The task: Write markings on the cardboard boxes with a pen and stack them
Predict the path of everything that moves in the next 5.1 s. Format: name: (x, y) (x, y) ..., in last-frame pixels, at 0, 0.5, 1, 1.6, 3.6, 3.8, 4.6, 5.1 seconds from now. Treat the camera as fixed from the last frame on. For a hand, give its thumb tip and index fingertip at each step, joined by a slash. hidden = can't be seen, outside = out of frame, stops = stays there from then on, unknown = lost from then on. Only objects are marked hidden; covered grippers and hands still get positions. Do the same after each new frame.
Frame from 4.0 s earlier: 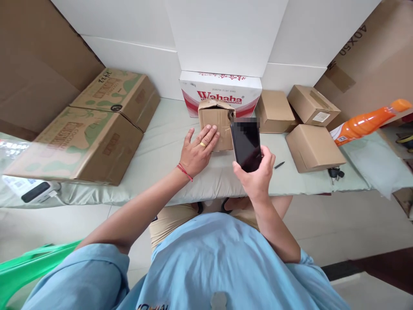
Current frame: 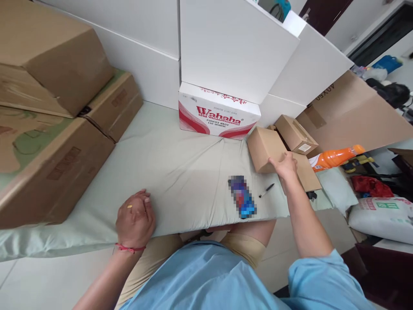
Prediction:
brown cardboard box: (267, 150) (250, 195) (189, 212) (201, 207) (171, 235) (182, 235) (196, 225) (173, 214)
left hand: (150, 199)/(150, 201) (155, 200)/(151, 191) (136, 223)/(143, 212) (152, 253)/(145, 240) unknown
right hand: (267, 159)/(284, 153) (293, 210)/(270, 196) (231, 214)/(220, 206) (243, 209)/(233, 201) (235, 238)/(224, 223) (243, 222)/(227, 217) (231, 226)/(237, 206) (224, 245)/(228, 219)

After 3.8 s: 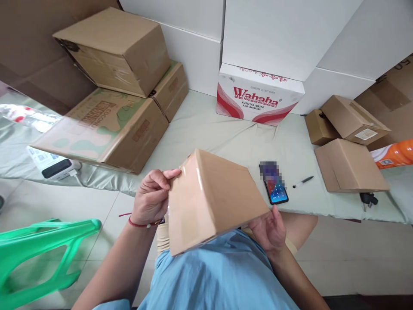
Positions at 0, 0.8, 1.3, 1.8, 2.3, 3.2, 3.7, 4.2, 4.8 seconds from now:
brown cardboard box: (214, 198) (227, 191) (209, 176) (215, 179) (221, 178) (221, 182) stops
black and clear pen: (303, 182) (303, 182) (303, 182) (303, 182) (303, 182) (297, 177) (264, 136) (202, 150) (201, 153)
left hand: (175, 187)/(164, 189) (185, 181)/(183, 162) (171, 168)/(174, 154) (179, 196)/(172, 170) (185, 207)/(190, 202) (220, 208)/(225, 184) (217, 205)/(227, 184) (215, 202)/(227, 184) (216, 200)/(227, 183)
right hand: (273, 202)/(255, 196) (261, 202)/(267, 185) (253, 213)/(261, 185) (275, 204)/(266, 179) (254, 202)/(258, 178) (303, 183)/(303, 182) (280, 136)/(271, 133) (194, 148)/(197, 152) (195, 155)/(194, 159)

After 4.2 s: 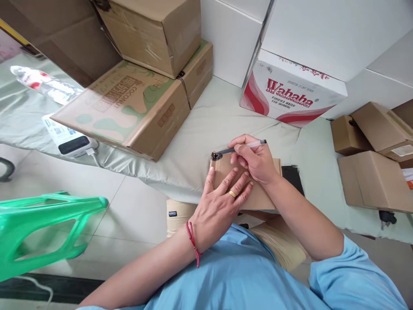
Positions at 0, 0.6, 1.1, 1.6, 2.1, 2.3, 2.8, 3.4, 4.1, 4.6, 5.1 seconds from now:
brown cardboard box: (247, 183) (246, 180) (247, 180) (246, 179) (244, 179) (244, 179) (243, 179) (294, 175) stops
black smartphone: (293, 180) (293, 180) (293, 180) (293, 180) (293, 180) (293, 180) (293, 180) (293, 180) (293, 180) (292, 183) (320, 190)
black and clear pen: (240, 147) (237, 149) (241, 148) (242, 146) (243, 146) (240, 148) (235, 151) (324, 146) (327, 193) stops
left hand: (240, 202)/(254, 185) (240, 201)/(253, 184) (240, 202)/(253, 183) (240, 201)/(253, 184) (239, 201)/(253, 185) (239, 200)/(254, 185) (238, 200)/(253, 186) (237, 202)/(252, 184) (251, 189)/(262, 177) (243, 191)/(260, 178) (242, 200)/(257, 188)
right hand: (231, 144)/(230, 148) (229, 152)/(226, 155) (235, 150)/(233, 154) (237, 146)/(235, 150) (238, 146)/(235, 150) (234, 148)/(231, 152) (229, 152)/(226, 157) (312, 147)/(307, 137) (311, 196)/(317, 188) (284, 194)/(298, 189) (307, 193)/(319, 190)

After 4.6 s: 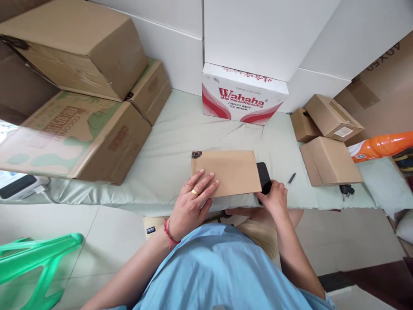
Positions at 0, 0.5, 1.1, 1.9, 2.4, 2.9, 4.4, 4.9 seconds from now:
brown cardboard box: (226, 173) (226, 173) (226, 173) (226, 173) (226, 173) (237, 178) (114, 119) (114, 119)
black smartphone: (263, 177) (281, 180) (202, 178) (244, 171) (270, 185) (275, 186) stops
left hand: (209, 196)/(221, 181) (207, 205)/(215, 192) (200, 212)/(206, 198) (202, 211)/(198, 193) (188, 197)/(195, 185) unknown
right hand: (258, 190)/(271, 182) (271, 186)/(285, 180) (200, 196)/(220, 171) (232, 187)/(257, 168) (261, 192)/(276, 186) (259, 183)/(258, 172) (272, 205)/(266, 204) (335, 195)/(344, 192)

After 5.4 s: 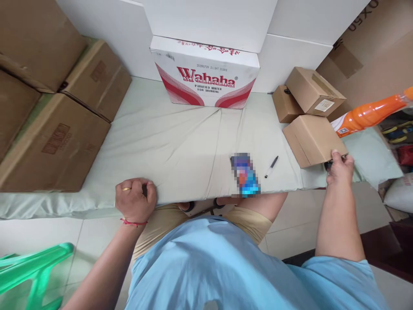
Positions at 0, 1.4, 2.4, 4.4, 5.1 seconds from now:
brown cardboard box: hidden (322, 168) (203, 155) (194, 179) (205, 173)
left hand: (151, 183)/(148, 186) (154, 185)/(146, 188) (123, 191)/(131, 201) (200, 243)/(215, 228) (138, 174)/(141, 171)

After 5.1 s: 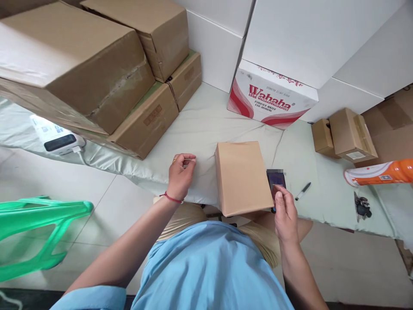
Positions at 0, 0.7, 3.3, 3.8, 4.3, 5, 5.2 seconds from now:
brown cardboard box: (243, 177) (258, 179) (236, 173) (218, 173) (213, 169) (252, 186) (257, 182)
left hand: (194, 160)/(195, 158) (221, 200)/(240, 178) (197, 195)/(200, 180) (188, 184)/(184, 188) (192, 191)/(184, 161) (248, 219)/(264, 208) (259, 212)/(289, 205)
right hand: (280, 194)/(276, 187) (280, 205)/(275, 201) (268, 202)/(265, 191) (255, 225)/(261, 195) (247, 209)/(238, 194) (308, 194)/(301, 186) (304, 191)/(301, 192)

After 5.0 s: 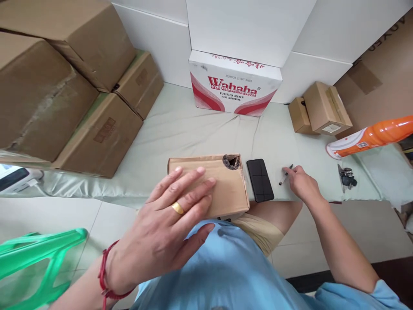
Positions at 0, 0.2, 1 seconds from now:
black and clear pen: (286, 175) (282, 173) (273, 160)
left hand: (209, 220)/(220, 207) (218, 211)/(248, 198) (221, 215)/(243, 197)
right hand: (292, 176)/(286, 170) (288, 174)/(286, 175) (250, 159)/(246, 161)

